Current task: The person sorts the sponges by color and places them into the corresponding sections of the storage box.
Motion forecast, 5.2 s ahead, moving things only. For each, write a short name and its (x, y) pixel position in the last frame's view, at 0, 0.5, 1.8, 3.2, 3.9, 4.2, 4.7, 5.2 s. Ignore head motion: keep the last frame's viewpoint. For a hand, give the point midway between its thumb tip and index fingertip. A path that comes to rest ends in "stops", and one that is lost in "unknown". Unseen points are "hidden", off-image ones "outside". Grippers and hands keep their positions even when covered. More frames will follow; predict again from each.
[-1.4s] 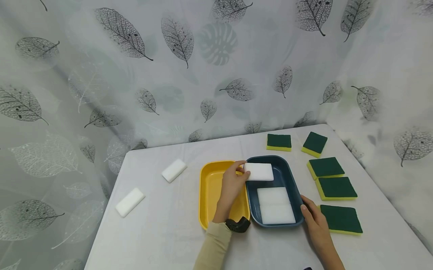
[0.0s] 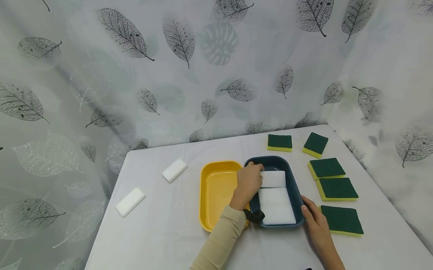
left hand: (264, 173) (261, 178) (269, 180) (214, 161) (195, 162) (189, 163) (182, 166) (178, 168)

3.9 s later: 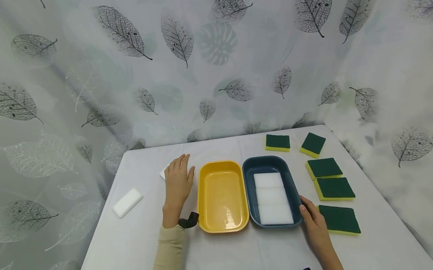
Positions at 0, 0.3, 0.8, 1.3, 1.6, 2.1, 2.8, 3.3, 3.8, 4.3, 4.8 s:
white sponge: (168, 170) (170, 170) (173, 170) (173, 169) (173, 169) (173, 169) (175, 167) (177, 162) (188, 156) (205, 156) (222, 158)
left hand: (193, 162) (188, 163) (180, 166) (176, 168) (175, 170) (175, 170) (176, 168) (178, 161) (188, 156) (204, 155) (222, 159)

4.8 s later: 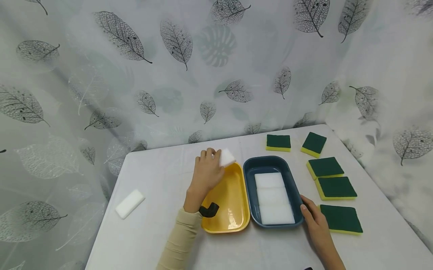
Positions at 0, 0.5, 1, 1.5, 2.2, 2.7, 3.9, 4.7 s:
white sponge: (223, 159) (240, 165) (255, 171) (267, 177) (275, 182) (273, 183) stops
left hand: (223, 159) (239, 164) (254, 169) (266, 175) (276, 182) (276, 185) (260, 179) (223, 169)

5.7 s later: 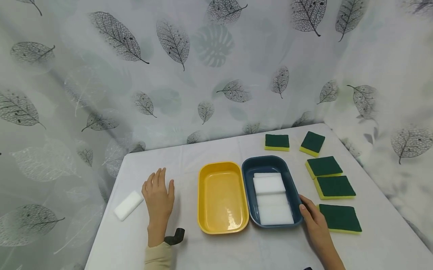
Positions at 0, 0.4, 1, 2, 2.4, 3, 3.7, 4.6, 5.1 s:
white sponge: (129, 205) (129, 205) hidden (130, 204) (130, 204) (131, 200) (146, 194) (173, 190) (189, 187)
left hand: (169, 175) (152, 182) (138, 189) (138, 197) (137, 196) (137, 192) (152, 187) (182, 184) (197, 182)

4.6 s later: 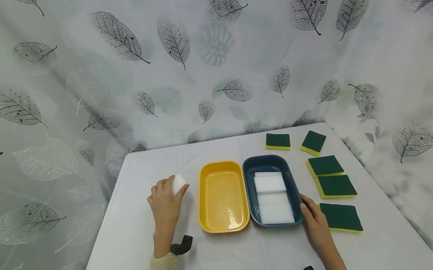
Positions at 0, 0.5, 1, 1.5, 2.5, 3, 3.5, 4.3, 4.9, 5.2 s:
white sponge: (173, 188) (189, 185) (214, 183) (229, 191) (229, 191) (229, 191) (227, 191) (252, 193) (271, 199) (275, 201)
left hand: (183, 182) (198, 181) (213, 181) (227, 182) (234, 193) (232, 191) (231, 190) (255, 195) (274, 204) (278, 207)

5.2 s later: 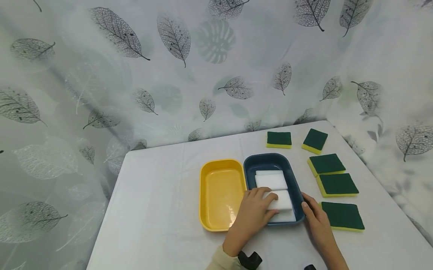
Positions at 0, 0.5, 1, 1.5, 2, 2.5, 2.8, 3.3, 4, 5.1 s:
green and yellow sponge: (343, 217) (343, 217) (343, 217) (343, 217) (339, 216) (338, 216) (336, 216) (327, 217) (325, 209) (305, 189)
left hand: (280, 206) (282, 205) (281, 204) (243, 190) (209, 190) (201, 195) stops
right hand: (303, 196) (303, 196) (302, 195) (316, 203) (324, 214) (336, 216) (335, 216) (325, 212) (319, 206) (300, 186)

